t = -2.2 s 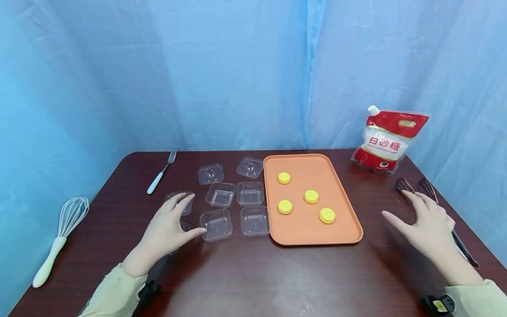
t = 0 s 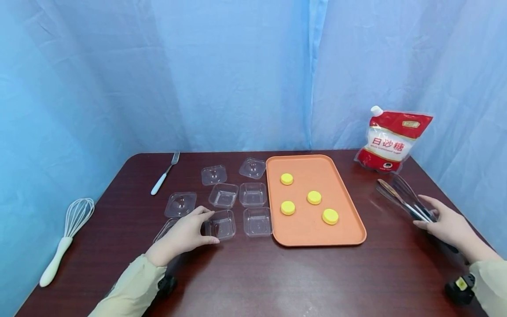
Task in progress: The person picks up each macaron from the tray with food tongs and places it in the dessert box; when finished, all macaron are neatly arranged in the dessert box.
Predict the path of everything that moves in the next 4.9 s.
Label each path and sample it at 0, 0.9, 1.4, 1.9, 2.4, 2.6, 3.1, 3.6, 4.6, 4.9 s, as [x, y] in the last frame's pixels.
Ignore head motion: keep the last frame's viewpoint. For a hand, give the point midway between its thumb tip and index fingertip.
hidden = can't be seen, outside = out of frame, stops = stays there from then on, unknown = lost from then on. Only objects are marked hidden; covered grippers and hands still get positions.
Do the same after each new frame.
metal food tongs: [420, 210] [397, 203] [379, 205] [371, 216] [373, 219] [372, 220] [373, 221] [372, 221] [352, 211] [338, 206]
yellow macaron: [330, 217] [330, 217] [330, 217] [330, 217] [330, 217] [330, 217] [330, 215] [329, 215] [310, 204] [294, 200]
right hand: [417, 206] [401, 210] [386, 214] [376, 222] [376, 224] [375, 224] [376, 225] [376, 224] [355, 212] [340, 208]

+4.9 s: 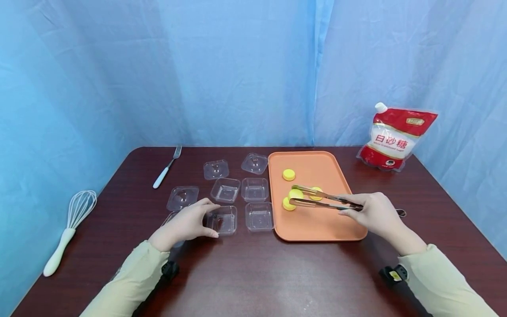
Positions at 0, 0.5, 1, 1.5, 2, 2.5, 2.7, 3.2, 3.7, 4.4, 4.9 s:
metal food tongs: [341, 203] [315, 200] [294, 203] [281, 204] [271, 212] [266, 213] [264, 214] [259, 214] [255, 212] [256, 212] [262, 214]
yellow macaron: [295, 196] [272, 196] [251, 202] [238, 205] [230, 216] [226, 218] [224, 219] [220, 219] [220, 221] stops
right hand: [342, 205] [317, 202] [296, 205] [283, 204] [276, 210] [269, 211] [266, 212] [261, 212] [258, 210] [259, 209] [267, 213]

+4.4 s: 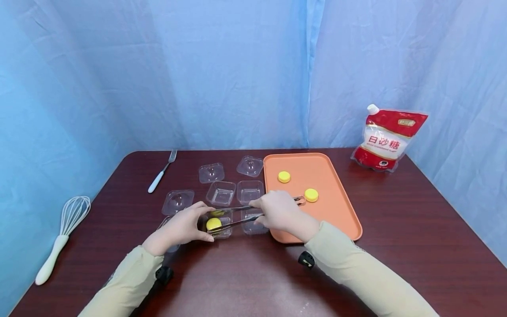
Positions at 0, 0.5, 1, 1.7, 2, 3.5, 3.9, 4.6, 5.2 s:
metal food tongs: [251, 214] [258, 216] [275, 215] [311, 212] [328, 210] [349, 204] stops
left hand: [220, 224] [220, 224] [220, 224] [221, 224] [220, 224] [220, 224] [220, 220] [241, 212] [255, 216]
right hand: [254, 212] [262, 215] [277, 217] [312, 214] [326, 211] [349, 206] stops

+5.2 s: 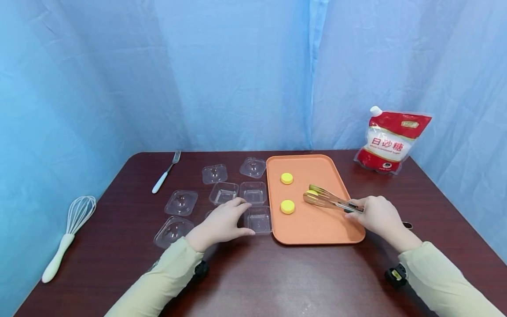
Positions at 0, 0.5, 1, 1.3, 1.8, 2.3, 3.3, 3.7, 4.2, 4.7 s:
metal food tongs: [350, 205] [350, 206] [349, 206] [348, 205] [347, 204] [345, 204] [329, 206] [321, 208] [313, 211] [307, 215]
yellow macaron: [312, 196] [312, 196] [312, 196] [310, 195] [309, 193] [305, 192] [287, 195] [278, 199] [270, 204] [265, 209]
right hand: [349, 209] [350, 209] [350, 209] [349, 208] [348, 206] [345, 205] [330, 207] [321, 209] [313, 213] [307, 216]

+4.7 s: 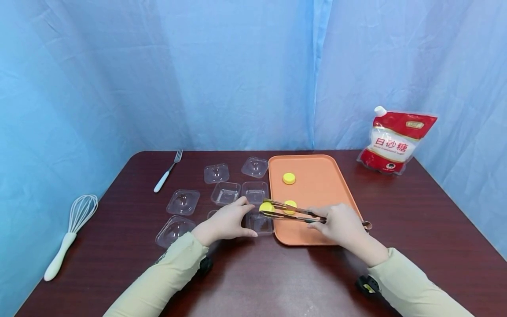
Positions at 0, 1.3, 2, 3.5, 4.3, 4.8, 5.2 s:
metal food tongs: [309, 216] [303, 217] [302, 218] [317, 212] [331, 212] stops
yellow macaron: [267, 210] [261, 215] [260, 216] [262, 223] stops
left hand: [261, 220] [261, 220] [261, 220] [261, 220] [261, 219] [259, 214] [245, 201]
right hand: [310, 217] [303, 218] [301, 218] [315, 213] [332, 213] [330, 218] [330, 219]

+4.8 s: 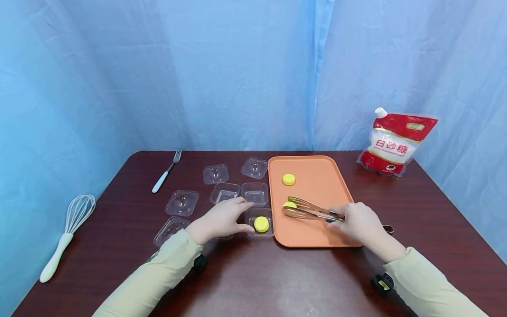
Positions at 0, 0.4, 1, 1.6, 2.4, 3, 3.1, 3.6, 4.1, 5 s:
metal food tongs: [330, 215] [329, 215] [330, 216] [329, 216] [329, 217] [329, 217] [329, 217] [328, 214] [323, 210] [296, 199]
yellow macaron: [290, 208] [290, 208] [290, 208] [290, 208] [290, 208] [289, 207] [289, 207] [288, 206] [282, 201] [256, 192]
left hand: [259, 216] [244, 202] [229, 190] [231, 193] stops
right hand: [330, 219] [330, 220] [330, 222] [330, 223] [330, 223] [329, 222] [330, 221] [329, 216] [323, 211] [296, 201]

